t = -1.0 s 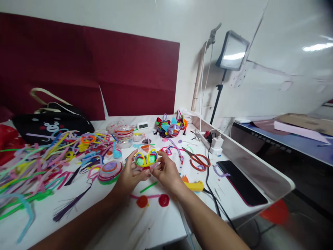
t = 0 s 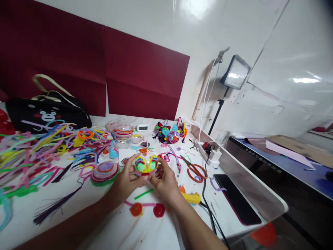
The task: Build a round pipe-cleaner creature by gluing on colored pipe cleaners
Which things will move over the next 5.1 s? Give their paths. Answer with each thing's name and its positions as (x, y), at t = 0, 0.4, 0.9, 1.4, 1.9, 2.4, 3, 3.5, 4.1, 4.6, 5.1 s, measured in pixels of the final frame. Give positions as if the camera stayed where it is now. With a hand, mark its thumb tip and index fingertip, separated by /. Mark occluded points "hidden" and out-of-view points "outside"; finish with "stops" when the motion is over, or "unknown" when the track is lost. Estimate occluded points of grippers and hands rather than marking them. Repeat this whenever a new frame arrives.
left hand: (149, 175)/(139, 156) (149, 175)/(138, 155) (149, 174)/(138, 157) (148, 174)/(137, 161) (147, 173)/(136, 163) (147, 173)/(137, 162) (148, 173)/(137, 162) (147, 174)/(137, 161) (147, 174)/(137, 153) (147, 174)/(139, 156) (143, 172)/(140, 154)

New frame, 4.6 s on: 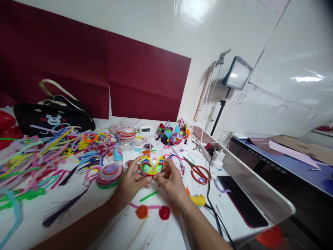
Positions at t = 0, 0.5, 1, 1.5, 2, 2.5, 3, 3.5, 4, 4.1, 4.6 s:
round pipe-cleaner creature with yellow-rimmed green eyes: (152, 166) (153, 165) (154, 163) (153, 164) (152, 165) (148, 164) (145, 162) stops
left hand: (152, 176)/(143, 158) (149, 174)/(144, 156) (142, 166)/(144, 155) (145, 168)/(147, 162) (146, 169)/(144, 168) (142, 167)/(141, 166) (138, 167)/(138, 164) stops
right hand: (152, 178)/(159, 162) (155, 176)/(161, 160) (156, 174)/(162, 159) (156, 176)/(162, 160) (155, 176)/(162, 160) (154, 172)/(161, 159) (166, 161)/(166, 155) (175, 150)/(171, 146) (173, 140)/(171, 135) (171, 140)/(170, 134) (172, 140)/(169, 134)

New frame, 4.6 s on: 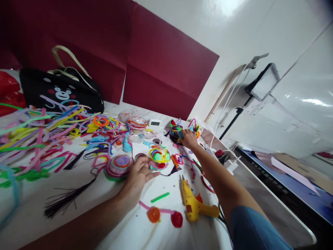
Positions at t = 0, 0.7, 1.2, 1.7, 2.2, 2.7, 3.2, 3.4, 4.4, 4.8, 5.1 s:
round pipe-cleaner creature with yellow-rimmed green eyes: (159, 158) (160, 158) (158, 158) (158, 158) (160, 159) (162, 162) stops
short pink pipe cleaner: hidden hidden hidden hidden hidden hidden hidden hidden (195, 138) (162, 166) (161, 165)
left hand: (154, 166)/(151, 162) (153, 165)/(152, 163) (151, 165)/(152, 162) (149, 164)/(151, 162) (151, 167)/(152, 163) (154, 169)/(155, 165) (154, 168)/(156, 164) stops
right hand: (183, 138)/(181, 132) (189, 141)/(187, 132) (189, 143)/(185, 137) (186, 145)/(184, 138) (198, 153)/(193, 150) (198, 158)/(192, 157) (184, 155)/(184, 152) (183, 155)/(183, 152) (197, 142)/(196, 140) (173, 169)/(167, 170) (168, 167)/(165, 167)

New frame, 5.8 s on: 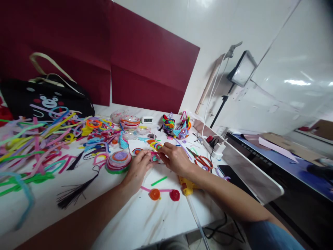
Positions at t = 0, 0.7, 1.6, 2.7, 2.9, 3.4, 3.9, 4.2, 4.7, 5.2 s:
short pink pipe cleaner: (155, 154) (155, 150) (157, 148) (157, 150) (158, 150) (158, 151) (159, 151) (160, 151) (162, 151) (164, 150)
left hand: (154, 152)/(153, 155) (148, 152)/(147, 152) (145, 151)/(146, 149) (145, 151)/(145, 150) (145, 152)/(145, 150) (146, 152)/(146, 151) (146, 152)/(147, 151) (147, 152)/(148, 151) (148, 152)/(150, 151) (148, 152)/(151, 149)
right hand: (160, 154)/(158, 155) (168, 150)/(167, 152) (167, 151)/(169, 151) (169, 155)/(170, 150) (169, 155)/(170, 150) (169, 156)/(169, 151) (170, 157)/(170, 154) (171, 158)/(171, 155) (175, 158)/(174, 157) (179, 159)/(177, 157)

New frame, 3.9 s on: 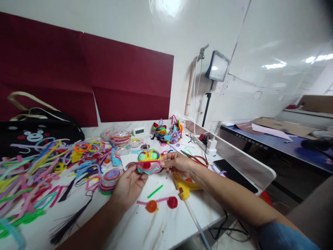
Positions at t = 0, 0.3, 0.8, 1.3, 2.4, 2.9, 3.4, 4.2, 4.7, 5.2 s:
round pipe-cleaner creature with yellow-rimmed green eyes: (149, 162) (149, 162) (150, 162) (151, 161) (156, 163) (159, 166) (159, 167) (158, 164) (159, 164) (157, 162)
short pink pipe cleaner: (149, 162) (150, 163) (151, 162) (151, 161) (156, 164) (159, 171) (160, 171) (158, 166) stops
left hand: (137, 166)/(137, 165) (138, 166)/(138, 165) (139, 166)/(139, 164) (139, 165)/(139, 162) (144, 169)/(144, 163) (148, 173)/(143, 172) (148, 174)/(144, 175) (148, 171)/(142, 172) (149, 170)/(142, 170) (147, 168)/(144, 166)
right hand: (159, 166)/(161, 163) (160, 167)/(161, 163) (162, 167)/(163, 166) (164, 167)/(165, 165) (169, 165)/(168, 163) (174, 170)/(172, 166) (173, 170)/(171, 167) (172, 167)/(170, 165) (173, 166)/(171, 164) (172, 167)/(172, 158)

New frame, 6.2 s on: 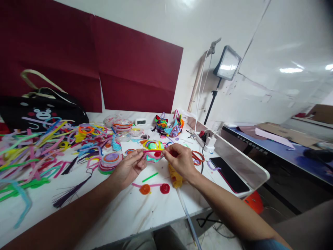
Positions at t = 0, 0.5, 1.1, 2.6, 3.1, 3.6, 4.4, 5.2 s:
short pink pipe cleaner: (153, 151) (154, 150) (154, 148) (153, 149) (154, 150) (155, 152) (158, 154) (156, 159)
left hand: (144, 154)/(141, 154) (143, 154)/(138, 155) (142, 153)/(140, 153) (140, 154)/(136, 154) (141, 155)/(137, 155) (144, 156)/(135, 158) (146, 157)/(143, 157) (145, 160)/(140, 161)
right hand: (163, 151)/(166, 155) (163, 149)/(166, 153) (165, 149)/(169, 154) (165, 154)/(166, 150) (166, 155)/(166, 155) (167, 157)/(168, 157) (168, 157)/(169, 158) (170, 161)/(171, 160)

